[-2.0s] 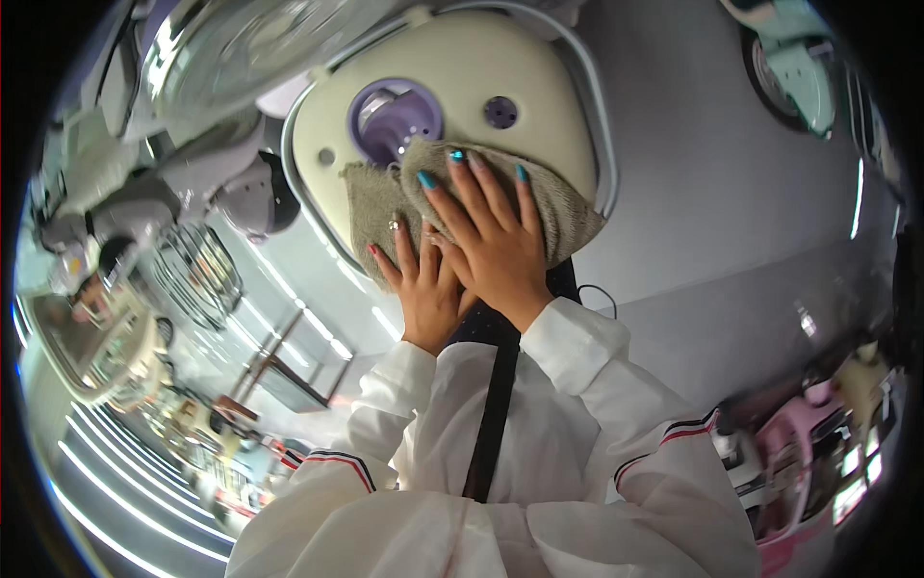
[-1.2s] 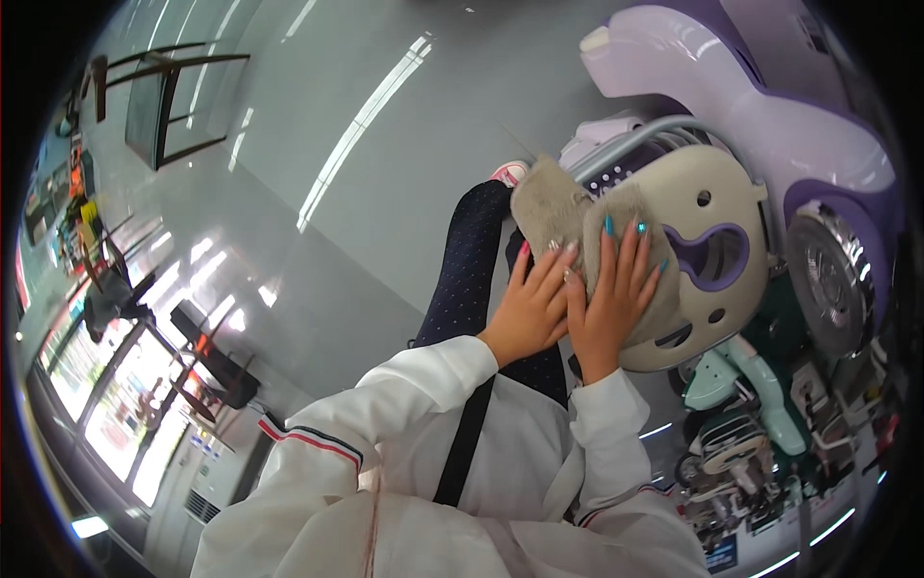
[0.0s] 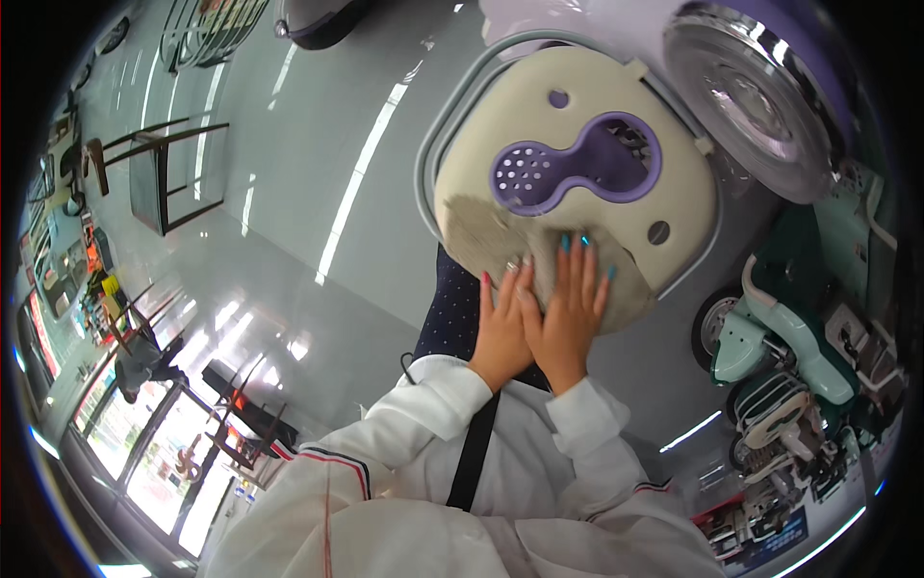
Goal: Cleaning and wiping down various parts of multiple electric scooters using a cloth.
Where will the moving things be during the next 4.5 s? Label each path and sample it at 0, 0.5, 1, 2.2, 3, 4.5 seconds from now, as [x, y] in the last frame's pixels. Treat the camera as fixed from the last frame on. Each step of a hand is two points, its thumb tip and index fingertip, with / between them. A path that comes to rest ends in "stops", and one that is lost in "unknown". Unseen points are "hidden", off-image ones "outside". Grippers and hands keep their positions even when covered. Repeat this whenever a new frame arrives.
gray-beige cleaning cloth: [546, 263] [530, 262] [561, 230] [560, 224] [551, 234] [544, 240]
left hand: [546, 310]/[533, 271] [535, 309]/[523, 265] [564, 279]/[558, 235] [551, 275]/[537, 225] [533, 296]/[509, 244] [533, 300]/[522, 249]
right hand: [525, 286]/[565, 240] [501, 286]/[532, 240] [534, 250]/[583, 202] [556, 247]/[608, 203] [534, 260]/[595, 223] [523, 277]/[580, 233]

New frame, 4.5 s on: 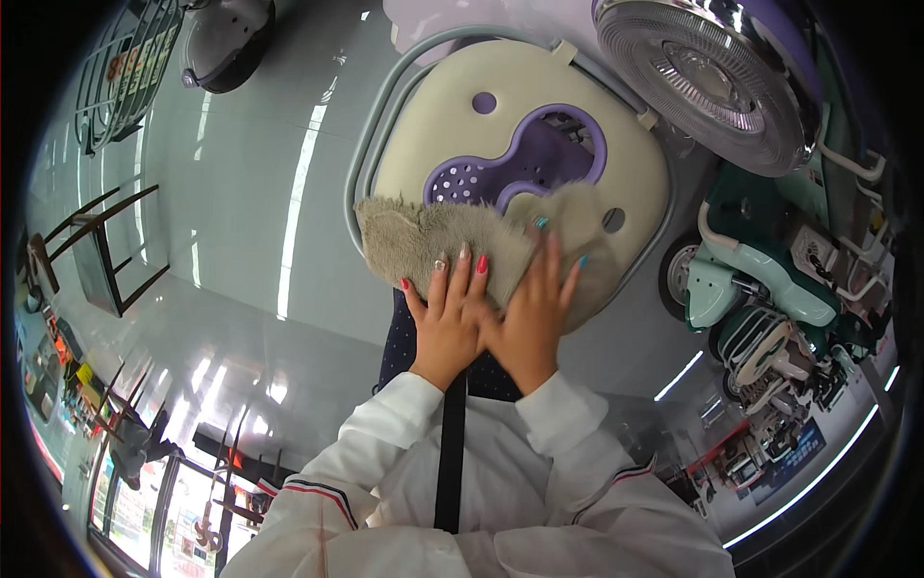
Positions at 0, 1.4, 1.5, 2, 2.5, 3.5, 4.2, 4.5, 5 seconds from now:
gray-beige cleaning cloth: [494, 249] [461, 224] [453, 229] [463, 245] [498, 238] [555, 251] [532, 254] [512, 264] [450, 248]
left hand: [495, 308]/[473, 262] [448, 245]/[448, 191] [441, 254]/[437, 200] [460, 274]/[465, 225] [528, 284]/[540, 236] [565, 273]/[570, 219] [541, 284]/[560, 237] [504, 302]/[514, 261] [425, 271]/[427, 220]
right hand: [480, 293]/[529, 234] [461, 251]/[491, 204] [452, 262]/[473, 216] [473, 293]/[483, 254] [539, 292]/[552, 253] [669, 288]/[686, 279] [561, 266]/[593, 232] [512, 303]/[537, 269] [435, 280]/[448, 239]

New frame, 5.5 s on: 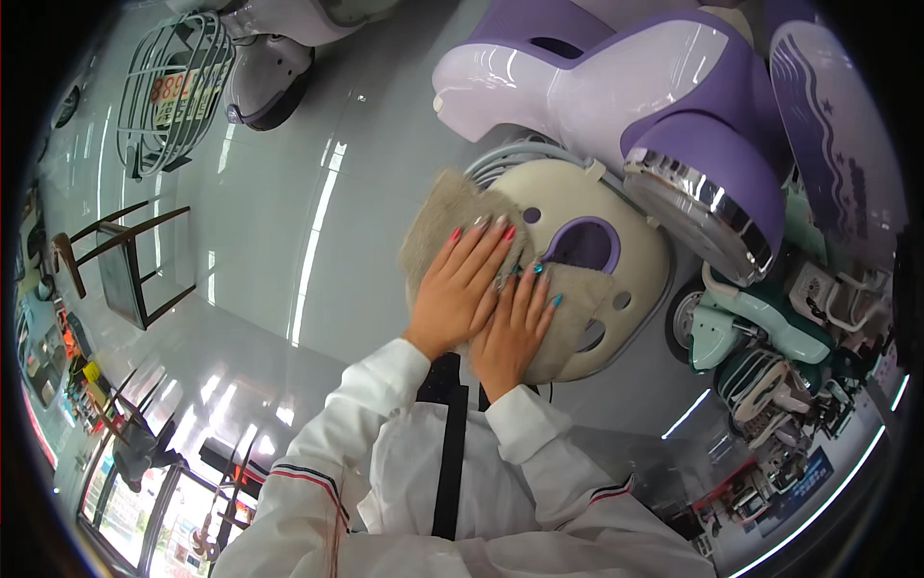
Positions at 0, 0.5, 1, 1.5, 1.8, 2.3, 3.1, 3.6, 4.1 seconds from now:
gray-beige cleaning cloth: [495, 279] [500, 278] [552, 314] [582, 307] [575, 292] [525, 275] [507, 281] [482, 296] [511, 285]
left hand: [494, 282]/[509, 232] [513, 298]/[531, 250] [557, 339]/[545, 290] [565, 348]/[578, 278] [552, 319]/[560, 252] [482, 297]/[493, 224] [505, 324]/[483, 246] [334, 153]/[381, 109] [517, 327]/[513, 272]
right hand: [490, 305]/[513, 270] [496, 333]/[528, 300] [556, 342]/[580, 304] [620, 328]/[604, 288] [608, 322]/[598, 273] [552, 291]/[543, 222] [520, 311]/[520, 235] [501, 322]/[494, 260] [536, 346]/[553, 286]

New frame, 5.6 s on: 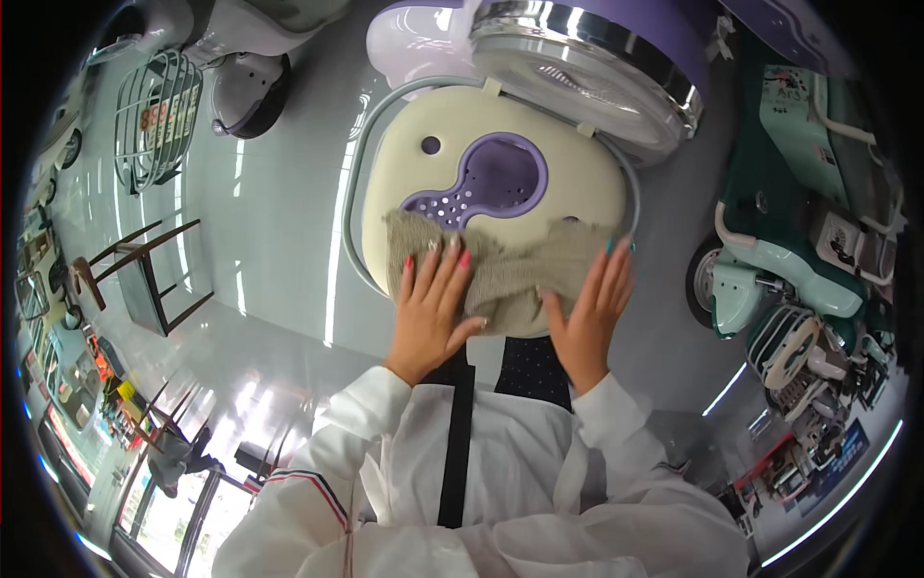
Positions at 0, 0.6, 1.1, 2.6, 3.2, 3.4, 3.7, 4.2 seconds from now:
gray-beige cleaning cloth: [505, 277] [489, 305] [466, 291] [478, 261] [427, 241] [427, 252] [410, 250] [396, 255]
left hand: [482, 328]/[466, 267] [412, 279]/[410, 265] [362, 289]/[348, 288] [474, 278]/[474, 227] [406, 242]/[392, 190] [409, 266]/[387, 217] [374, 229]/[342, 183] [353, 254]/[321, 219]
right hand: [541, 299]/[582, 256] [578, 300]/[588, 277] [624, 312]/[651, 302] [489, 296]/[516, 252] [434, 296]/[443, 255] [436, 293]/[445, 248] [406, 303]/[413, 271] [400, 303]/[396, 257]

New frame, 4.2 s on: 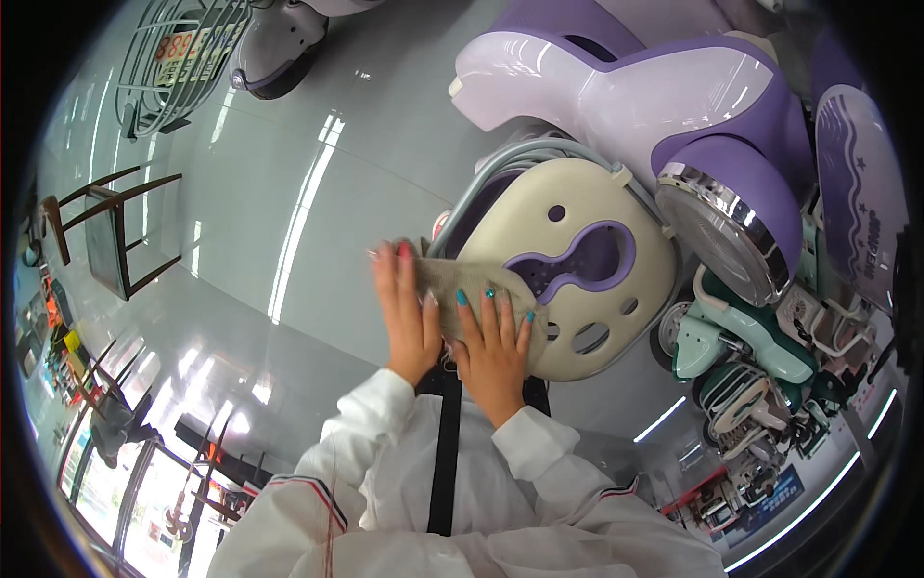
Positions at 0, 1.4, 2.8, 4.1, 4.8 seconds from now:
gray-beige cleaning cloth: [469, 296] [494, 332] [549, 339] stops
left hand: [431, 290]/[398, 243] [516, 371]/[507, 333] [527, 363]/[535, 336] [550, 388]/[533, 321] [529, 368]/[563, 330]
right hand: [451, 337]/[461, 295] [512, 383]/[514, 366] [548, 392]/[564, 349] [579, 378]/[572, 322] [595, 355]/[577, 333]

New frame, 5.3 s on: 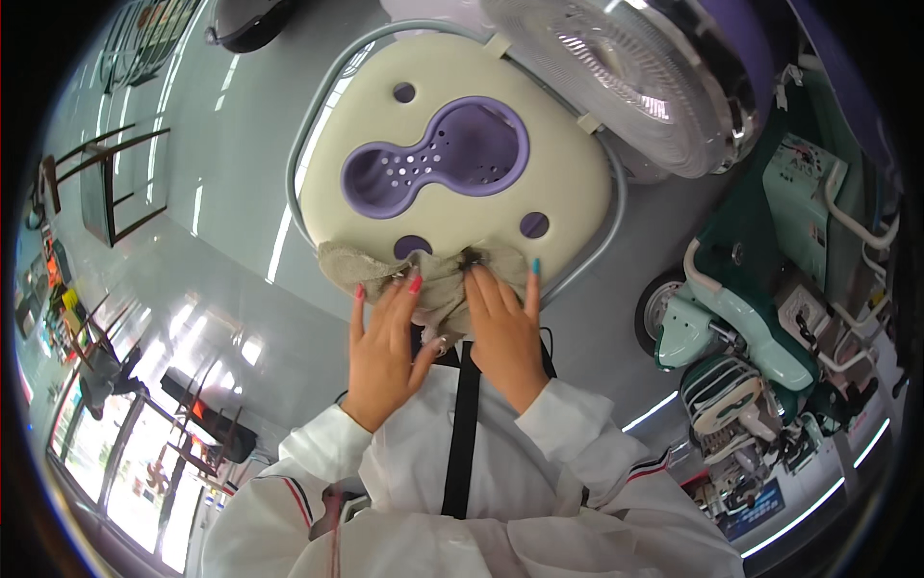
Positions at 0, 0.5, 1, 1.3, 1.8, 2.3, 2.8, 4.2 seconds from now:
gray-beige cleaning cloth: [440, 282] [503, 254] [480, 245] [501, 231] [494, 215] [486, 279] [443, 273] [404, 250]
left hand: [438, 341]/[415, 284] [531, 304]/[524, 246] [527, 260]/[506, 206] [530, 250]/[504, 201] [469, 227]/[431, 196] [494, 294]/[456, 266] [426, 301]/[388, 265] [388, 265]/[377, 207]
right hand: [480, 315]/[471, 279] [575, 288]/[568, 236] [571, 279]/[558, 221] [596, 263]/[575, 197] [595, 247]/[573, 173] [572, 321]/[546, 266] [431, 304]/[416, 262] [413, 297]/[440, 254]

